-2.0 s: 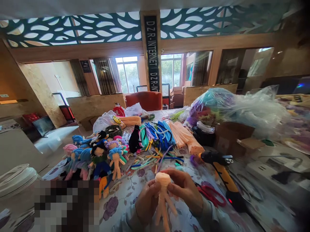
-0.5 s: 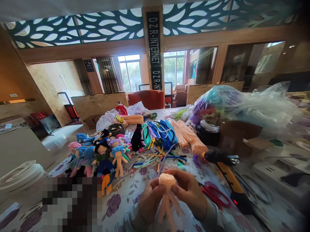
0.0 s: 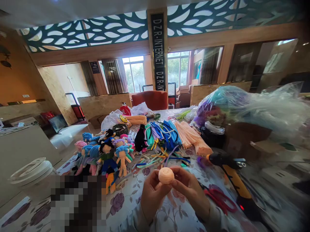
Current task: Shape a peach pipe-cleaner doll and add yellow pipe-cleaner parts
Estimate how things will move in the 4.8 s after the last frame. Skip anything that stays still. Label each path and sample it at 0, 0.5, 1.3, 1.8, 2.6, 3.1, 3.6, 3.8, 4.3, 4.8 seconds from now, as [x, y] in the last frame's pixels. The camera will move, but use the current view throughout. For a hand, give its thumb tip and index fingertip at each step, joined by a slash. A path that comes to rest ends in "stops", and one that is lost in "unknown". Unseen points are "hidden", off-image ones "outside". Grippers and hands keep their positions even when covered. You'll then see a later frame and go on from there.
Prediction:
peach pipe-cleaner doll: [166, 182] [167, 184] [168, 184] [162, 181] [171, 186] [169, 187] stops
left hand: [171, 182]/[167, 178] [164, 174]/[166, 175] [165, 180]/[166, 178] [156, 165]/[169, 172] [163, 171]/[167, 172] [167, 176]/[166, 174] [167, 178]/[165, 176] stops
right hand: [172, 180]/[166, 173] [172, 175]/[167, 172] [171, 182]/[166, 176] [178, 168]/[167, 168] [174, 169]/[166, 169] [172, 172]/[165, 172] [172, 176]/[166, 175] stops

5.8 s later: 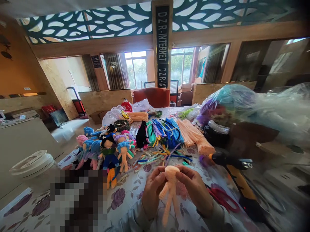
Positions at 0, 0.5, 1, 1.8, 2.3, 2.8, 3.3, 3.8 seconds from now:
peach pipe-cleaner doll: [171, 186] [169, 184] [171, 182] [172, 185] [168, 174] [169, 170] [166, 165] [161, 161]
right hand: [175, 172]/[172, 174] [182, 164]/[169, 169] [182, 164]/[171, 165] [174, 173]/[171, 173] [182, 163]/[172, 168] [177, 167]/[176, 173] [181, 162]/[175, 167] [169, 173]/[169, 179]

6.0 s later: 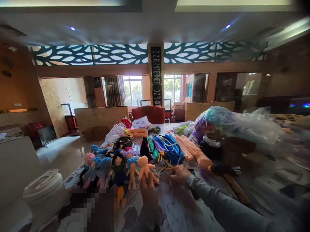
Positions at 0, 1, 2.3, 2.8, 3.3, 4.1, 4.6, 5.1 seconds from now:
peach pipe-cleaner doll: [145, 169] [149, 171] [173, 178] [172, 178] [171, 177] [176, 182] [165, 176] [157, 171]
left hand: [153, 170]/[155, 175] [156, 171]/[157, 172] [168, 181]/[168, 175] unknown
right hand: [172, 176]/[172, 176] [187, 154]/[189, 153] [173, 143]/[173, 142] [176, 145]/[176, 145] [166, 147]/[166, 145] [160, 162]/[158, 162] stops

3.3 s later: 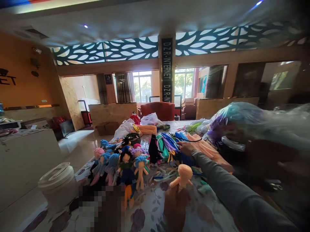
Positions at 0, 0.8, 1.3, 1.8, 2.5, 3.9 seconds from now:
peach pipe-cleaner doll: [184, 181] [190, 188] [177, 179] [167, 172] hidden hidden
long yellow pipe cleaner: hidden hidden hidden hidden [173, 159] [169, 147]
left hand: [188, 187]/[190, 184] [189, 195]/[188, 187] unknown
right hand: [176, 145]/[176, 144] [170, 161]/[168, 161] [170, 158]/[166, 160] [171, 159]/[168, 161] [174, 155]/[171, 156] [170, 154]/[170, 155]

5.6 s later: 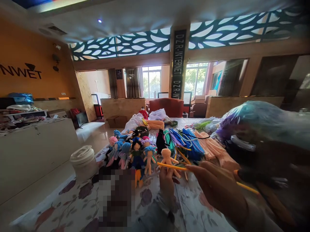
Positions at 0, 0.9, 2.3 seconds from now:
peach pipe-cleaner doll: [168, 162] [182, 165] [188, 170]
long yellow pipe cleaner: [203, 174] [207, 178] [221, 183]
left hand: [172, 163]/[174, 161] [186, 170]/[185, 169] [192, 172]/[190, 170]
right hand: [195, 174]/[187, 169] [200, 176]/[197, 178] [202, 175]/[198, 176]

